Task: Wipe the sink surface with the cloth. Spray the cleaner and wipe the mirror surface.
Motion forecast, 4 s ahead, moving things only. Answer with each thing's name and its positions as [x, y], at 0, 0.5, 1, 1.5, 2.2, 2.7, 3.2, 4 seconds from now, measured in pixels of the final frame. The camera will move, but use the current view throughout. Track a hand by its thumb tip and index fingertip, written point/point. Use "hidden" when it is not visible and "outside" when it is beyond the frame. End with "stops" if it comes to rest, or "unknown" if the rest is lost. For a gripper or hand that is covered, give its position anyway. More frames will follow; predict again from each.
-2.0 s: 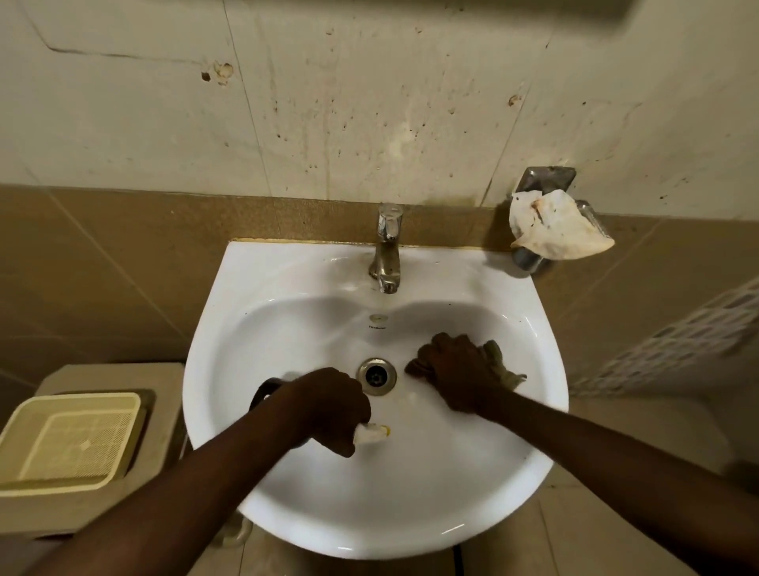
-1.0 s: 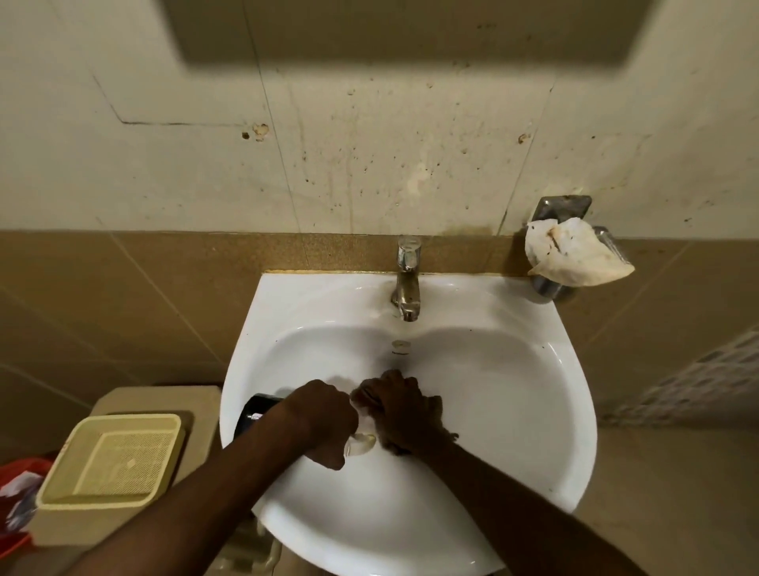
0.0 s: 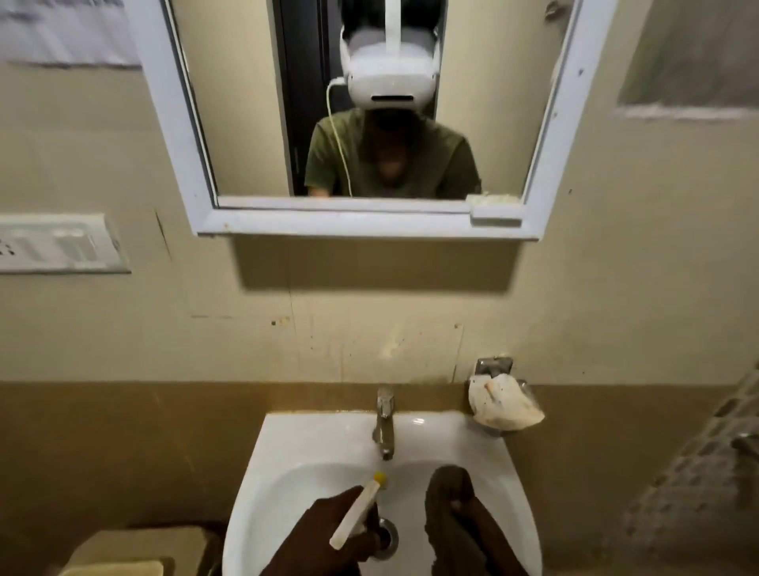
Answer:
black spray bottle with white and yellow trigger: [353, 525] [441, 491] [500, 482] [604, 208] outside outside outside outside
brown frayed cloth: [449, 513] [525, 466] [586, 449] outside outside outside outside outside
left hand: [382, 541]/[384, 516] [492, 465]/[478, 378] [572, 461]/[557, 384] [708, 83]/[689, 95] outside outside outside outside
right hand: [432, 522]/[422, 484] [516, 475]/[529, 387] [547, 471]/[564, 368] [746, 85]/outside unknown

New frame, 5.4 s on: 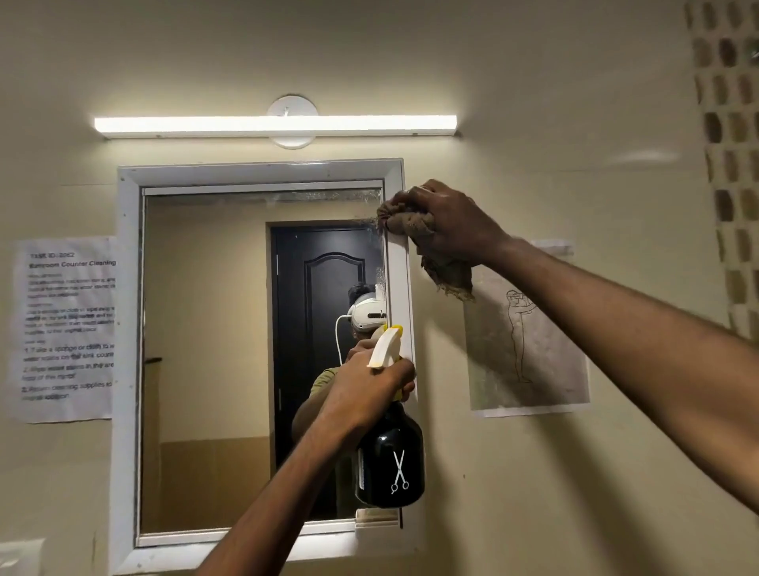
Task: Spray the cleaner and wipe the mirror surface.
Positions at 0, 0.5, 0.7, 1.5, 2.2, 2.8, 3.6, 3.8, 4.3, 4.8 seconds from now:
black spray bottle with white and yellow trigger: [390, 445] [399, 458] [400, 472] [386, 512] [396, 556] outside outside outside outside outside
brown frayed cloth: [427, 243] [429, 262] [431, 306] [432, 297] [431, 301] [447, 454] [446, 452] [431, 378] [434, 458] [431, 547]
left hand: [408, 364]/[412, 373] [423, 378]/[423, 393] [414, 389]/[416, 395] [408, 420]/[407, 426] [418, 468]/[415, 486] [422, 514]/[413, 521] outside [420, 561]/[408, 572] outside outside
right hand: [408, 225]/[397, 194] [409, 246]/[398, 214] [407, 291]/[397, 263] [413, 284]/[404, 248] [417, 289]/[407, 255] [424, 436]/[406, 412] [420, 431]/[404, 414] [410, 362]/[405, 329] [418, 439]/[409, 406] [435, 538]/[420, 504]

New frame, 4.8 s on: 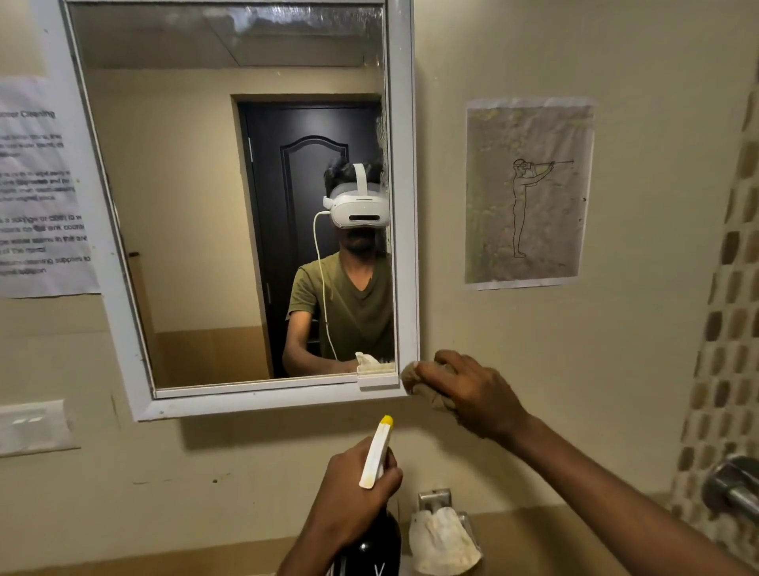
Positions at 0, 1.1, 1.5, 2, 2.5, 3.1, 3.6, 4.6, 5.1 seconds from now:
black spray bottle with white and yellow trigger: [370, 540] [351, 540] [304, 559] [309, 553] [331, 536] [309, 531] [290, 526] [255, 540] [210, 542]
brown frayed cloth: [427, 390] [406, 413] [347, 407] [407, 392] [385, 417] [364, 408] [324, 396] [309, 402] [301, 415]
left hand: [394, 472]/[387, 475] [374, 463]/[369, 470] [328, 480]/[324, 485] [336, 476]/[333, 482] [353, 464]/[347, 472] [334, 455]/[327, 464] [313, 452]/[309, 456] [285, 460]/[278, 465] [247, 465]/[243, 471]
right hand: [430, 383]/[417, 358] [416, 412]/[404, 381] [350, 410]/[338, 390] [406, 380]/[406, 355] [390, 405]/[379, 383] [370, 403]/[356, 375] [335, 389]/[320, 370] [316, 391]/[303, 377] [305, 398]/[294, 381]

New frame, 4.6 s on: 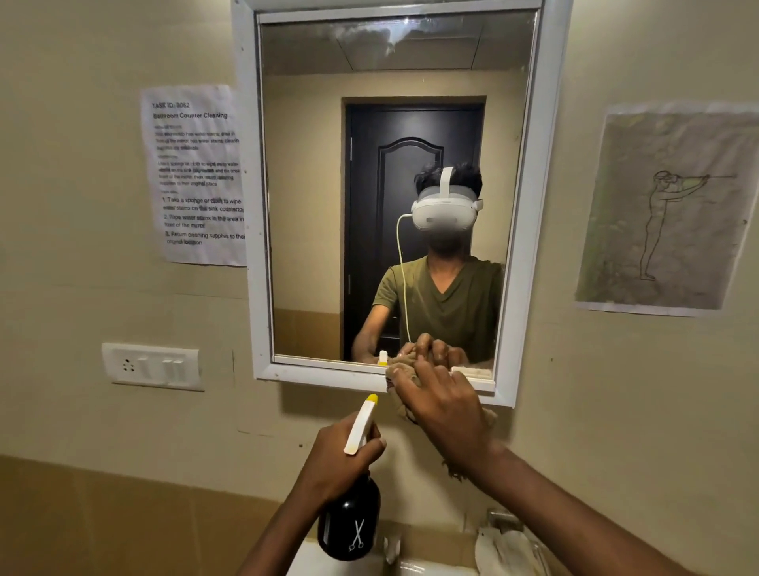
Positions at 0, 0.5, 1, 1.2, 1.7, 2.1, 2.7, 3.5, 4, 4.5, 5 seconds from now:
black spray bottle with white and yellow trigger: [350, 506] [313, 496] [299, 482] [295, 493] [267, 507] [253, 504] [246, 494] [210, 467] [212, 460] [159, 431] [171, 400]
brown frayed cloth: [406, 392] [396, 402] [395, 400] [413, 401] [401, 402] [319, 397] [378, 400] [267, 395] [284, 394] [241, 368] [254, 385]
left hand: [381, 441]/[373, 444] [348, 437]/[343, 441] [333, 428]/[327, 433] [333, 438]/[327, 442] [304, 449]/[302, 452] [288, 448]/[286, 450] [274, 437]/[270, 445] [245, 410]/[246, 409] [247, 407]/[247, 410] [200, 377]/[204, 376] [207, 346]/[211, 359]
right hand: [413, 383]/[401, 367] [400, 387]/[392, 370] [400, 394]/[398, 371] [421, 401]/[418, 372] [400, 400]/[403, 376] [322, 383]/[319, 364] [377, 393]/[382, 371] [270, 374]/[269, 361] [290, 379]/[288, 363] [241, 347]/[245, 339] [251, 368]/[253, 353]

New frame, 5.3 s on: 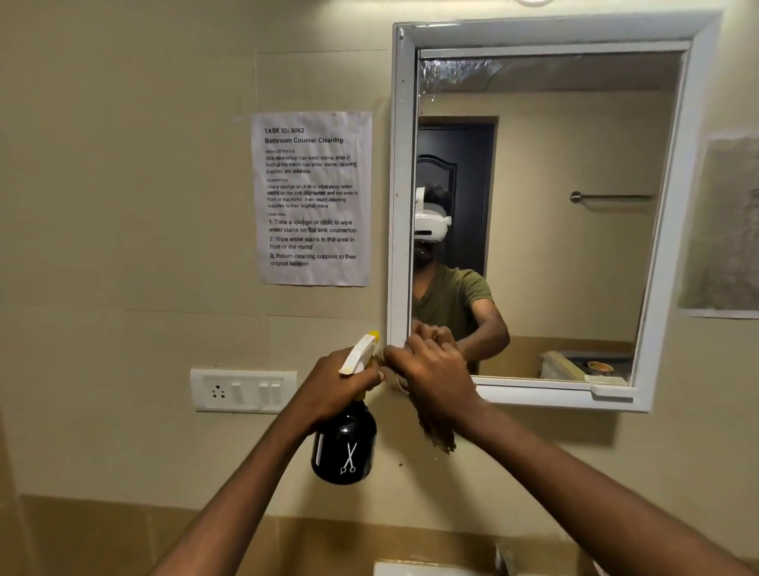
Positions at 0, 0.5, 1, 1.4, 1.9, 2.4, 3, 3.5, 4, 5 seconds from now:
black spray bottle with white and yellow trigger: [344, 430] [342, 356] [353, 353] [369, 319] [371, 311] [351, 302] [360, 279] [361, 229] [357, 217] [361, 181]
brown frayed cloth: [417, 404] [419, 385] [423, 330] [427, 313] [424, 286] [412, 266] [428, 311] [414, 229] [419, 271] [413, 232]
left hand: [378, 374]/[374, 378] [381, 310]/[383, 309] [387, 303]/[390, 304] [400, 266]/[401, 276] [396, 255]/[391, 261] [374, 245]/[374, 245] [386, 219]/[382, 236] [383, 173]/[387, 180] [386, 160]/[386, 169] [385, 119]/[390, 131]
right hand: [392, 368]/[391, 353] [389, 357]/[385, 342] [395, 301]/[400, 283] [405, 288]/[402, 265] [399, 263]/[402, 244] [402, 254]/[401, 233] [386, 272]/[382, 251] [379, 195]/[388, 168] [393, 241]/[392, 211] [387, 190]/[388, 163]

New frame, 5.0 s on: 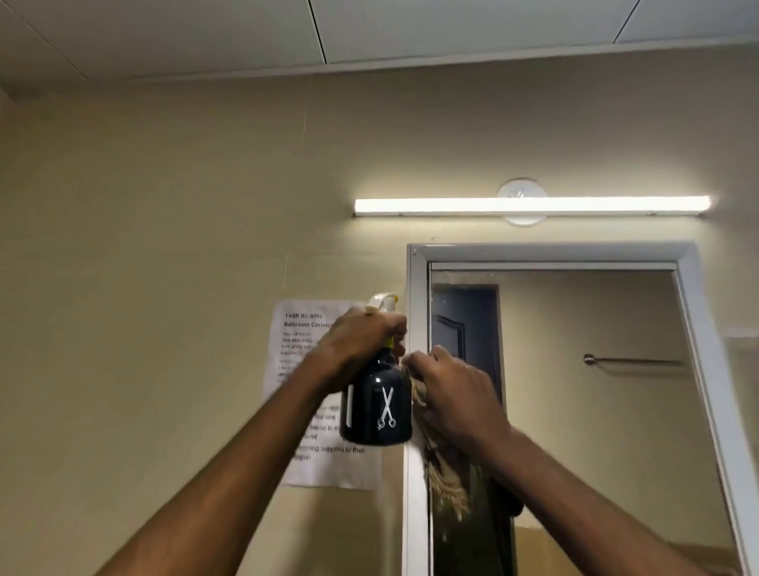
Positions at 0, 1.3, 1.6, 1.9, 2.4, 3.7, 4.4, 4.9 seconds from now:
black spray bottle with white and yellow trigger: [376, 386] [378, 348] [412, 316] [401, 310] [400, 319] [435, 324] [578, 329] [621, 324]
brown frayed cloth: [432, 439] [420, 343] [451, 328] [446, 315] [555, 278] [512, 283] [639, 286] [674, 286]
left hand: [401, 327]/[406, 337] [403, 295]/[407, 303] [442, 269]/[442, 275] [430, 261]/[431, 271] [431, 275]/[429, 278] [467, 276]/[466, 280] [611, 279]/[611, 288] [656, 273]/[657, 279]
right hand: [402, 389]/[403, 361] [406, 292]/[414, 270] [447, 302]/[459, 271] [433, 288]/[449, 255] [543, 238]/[565, 225] [495, 251]/[511, 233] [621, 251]/[636, 221] [658, 257]/[673, 223]

